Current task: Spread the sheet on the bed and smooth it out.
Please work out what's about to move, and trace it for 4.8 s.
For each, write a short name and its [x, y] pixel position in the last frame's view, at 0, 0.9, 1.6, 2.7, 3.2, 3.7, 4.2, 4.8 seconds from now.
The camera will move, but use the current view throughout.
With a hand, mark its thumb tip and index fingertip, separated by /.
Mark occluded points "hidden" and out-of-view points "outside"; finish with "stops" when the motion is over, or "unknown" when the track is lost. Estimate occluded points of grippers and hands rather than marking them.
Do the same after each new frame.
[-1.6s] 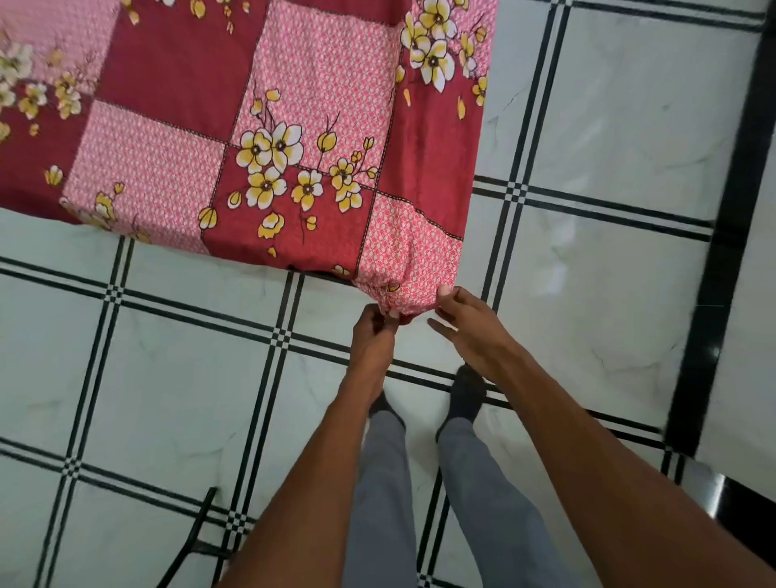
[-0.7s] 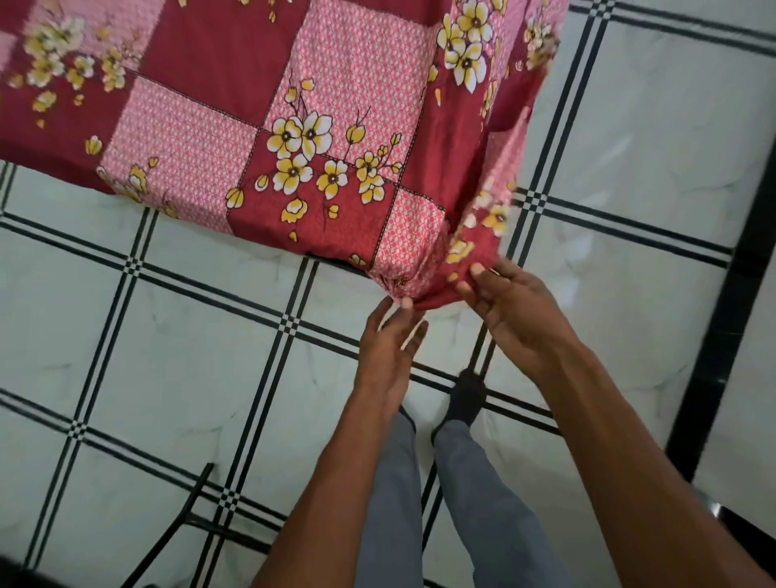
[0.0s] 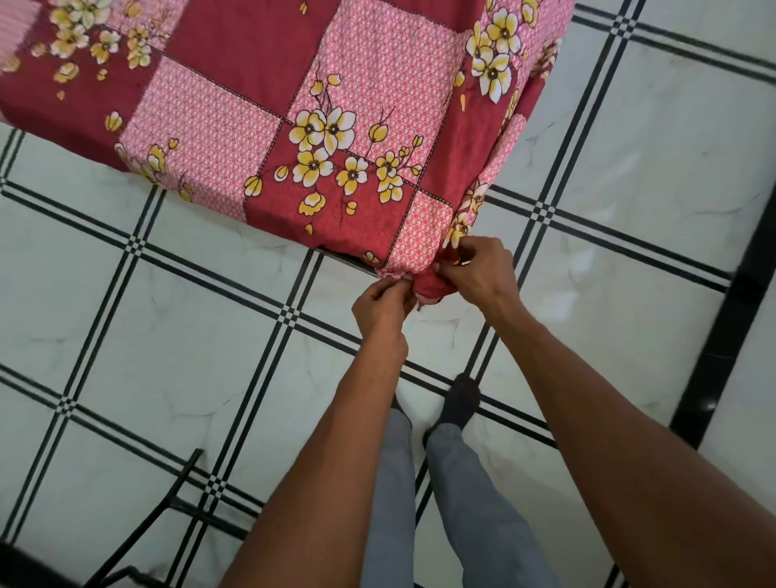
red and pink floral checked bedsheet: [303, 121] [305, 88] [349, 109] [353, 129] [345, 127] [342, 101] [382, 78] [406, 49]
left hand: [414, 286]/[408, 282] [372, 257]/[394, 252] [406, 277]/[402, 270] [389, 279]/[383, 264] [389, 270]/[394, 269] [354, 276]/[350, 268] [517, 173]/[498, 187] [508, 116]/[501, 159]
right hand: [436, 266]/[444, 261] [448, 247]/[439, 237] [442, 238]/[443, 238] [437, 250]/[429, 239] [440, 235]/[432, 235] [473, 217]/[471, 222] [505, 129]/[500, 139] [529, 93]/[503, 106]

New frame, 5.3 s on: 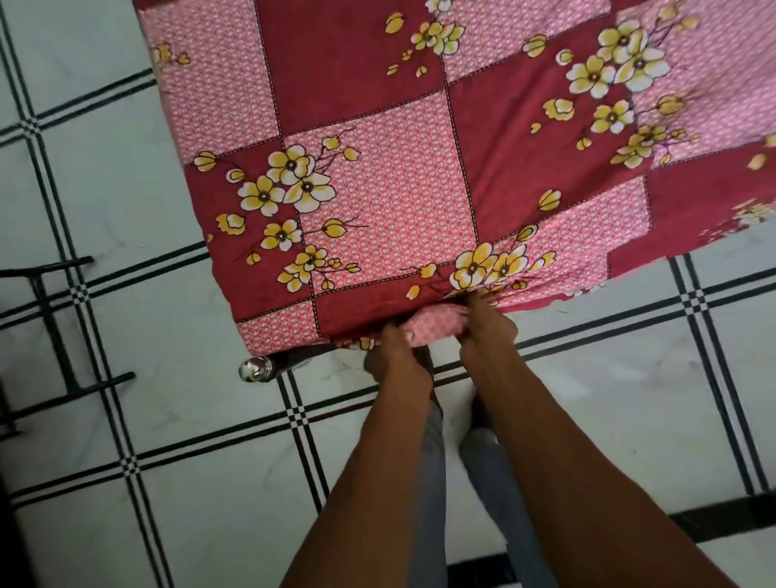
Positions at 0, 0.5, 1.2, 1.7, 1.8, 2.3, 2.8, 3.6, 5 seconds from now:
red and pink floral checked bedsheet: [430, 158] [446, 151] [440, 165] [457, 147] [457, 147] [524, 143] [524, 157] [506, 146] [532, 125]
left hand: [406, 320]/[404, 329] [350, 309]/[361, 299] [341, 318]/[359, 300] [455, 313]/[459, 309] [514, 294]/[504, 291] [579, 253]/[557, 261] [607, 248]/[560, 263] [541, 251]/[539, 259] [560, 265]/[585, 256]
right hand: [462, 293]/[470, 305] [466, 293]/[465, 289] [509, 262]/[471, 251] [539, 286]/[525, 289] [589, 266]/[574, 275] [647, 234]/[629, 244] [639, 241]/[609, 242] [635, 242]/[616, 242] [678, 212]/[642, 215]

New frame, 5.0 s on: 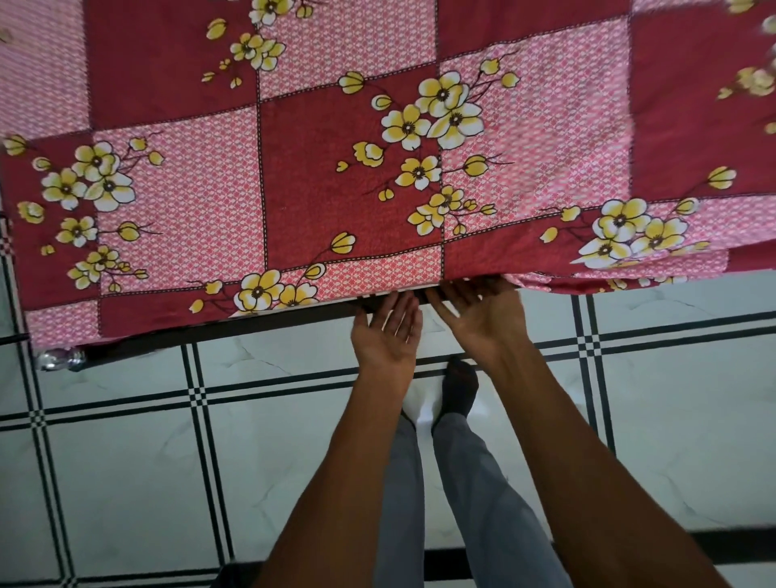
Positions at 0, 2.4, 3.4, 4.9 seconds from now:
red and pink floral checked bedsheet: [388, 152] [526, 143] [527, 144] [696, 121]
left hand: [368, 300]/[400, 294] [524, 258]/[528, 253] [517, 261]/[525, 245] outside/[750, 227]
right hand: [482, 268]/[459, 263] [633, 263]/[618, 258] [645, 238]/[632, 226] outside

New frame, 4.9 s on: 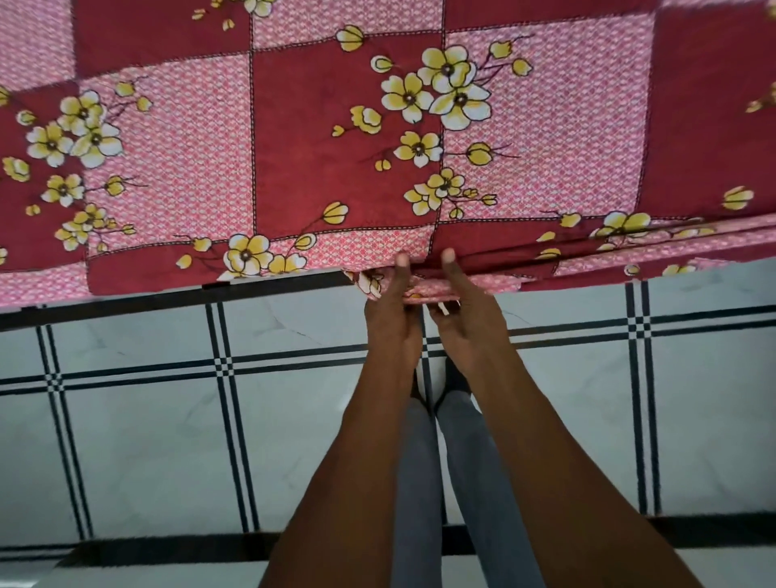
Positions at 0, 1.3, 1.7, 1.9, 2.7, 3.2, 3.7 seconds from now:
red and pink floral checked bedsheet: [388, 145] [386, 123] [399, 112] [395, 122] [422, 125] [530, 103] [619, 101]
left hand: [410, 257]/[402, 254] [405, 261]/[398, 267] [403, 259]/[398, 255] [402, 263]/[397, 256] [366, 242]/[392, 231] [559, 251]/[531, 240] [593, 238]/[584, 239]
right hand: [446, 256]/[445, 255] [462, 265]/[461, 268] [464, 262]/[465, 246] [481, 266]/[482, 255] [497, 254]/[489, 257] [638, 242]/[614, 250] [658, 242]/[628, 251]

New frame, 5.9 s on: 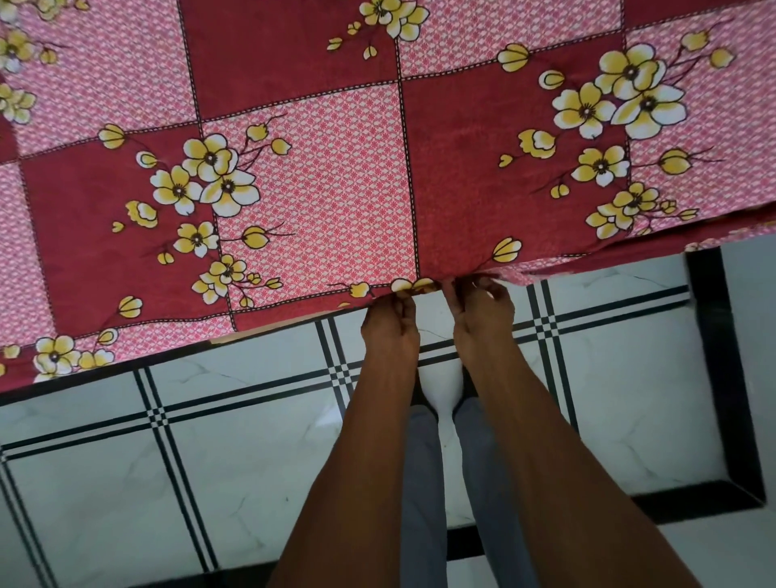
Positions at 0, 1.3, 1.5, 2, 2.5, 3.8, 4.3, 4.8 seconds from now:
red and pink floral checked bedsheet: [370, 152] [482, 123] [521, 124] [555, 119] [543, 123] [527, 115] stops
left hand: [400, 291]/[396, 286] [513, 284]/[498, 266] [542, 289]/[533, 282] [591, 243]/[542, 239] [585, 248]/[548, 240] [559, 260]/[562, 248] unknown
right hand: [457, 285]/[464, 276] [623, 247]/[588, 262] [621, 248]/[583, 255] [622, 240]/[591, 241] [617, 240]/[606, 238] [628, 236]/[608, 248] unknown

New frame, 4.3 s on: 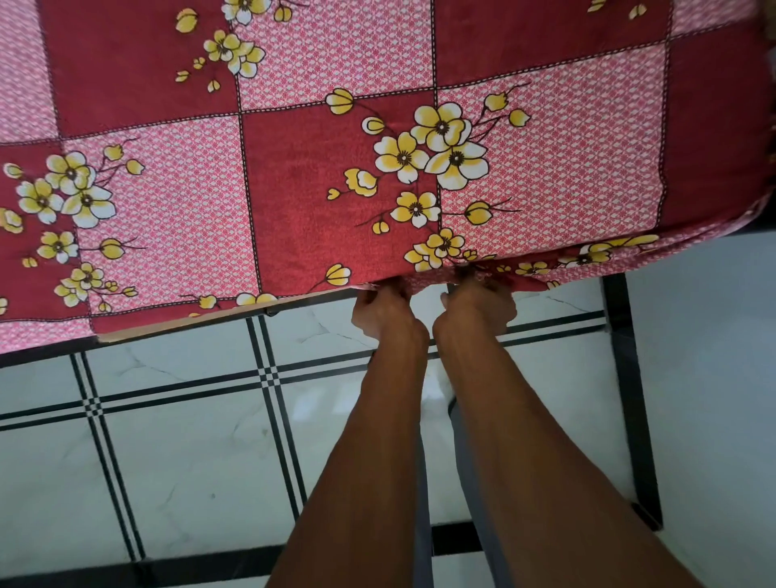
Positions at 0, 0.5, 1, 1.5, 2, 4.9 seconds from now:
red and pink floral checked bedsheet: [372, 148] [373, 149] [380, 146] [419, 139] [458, 123] [467, 95]

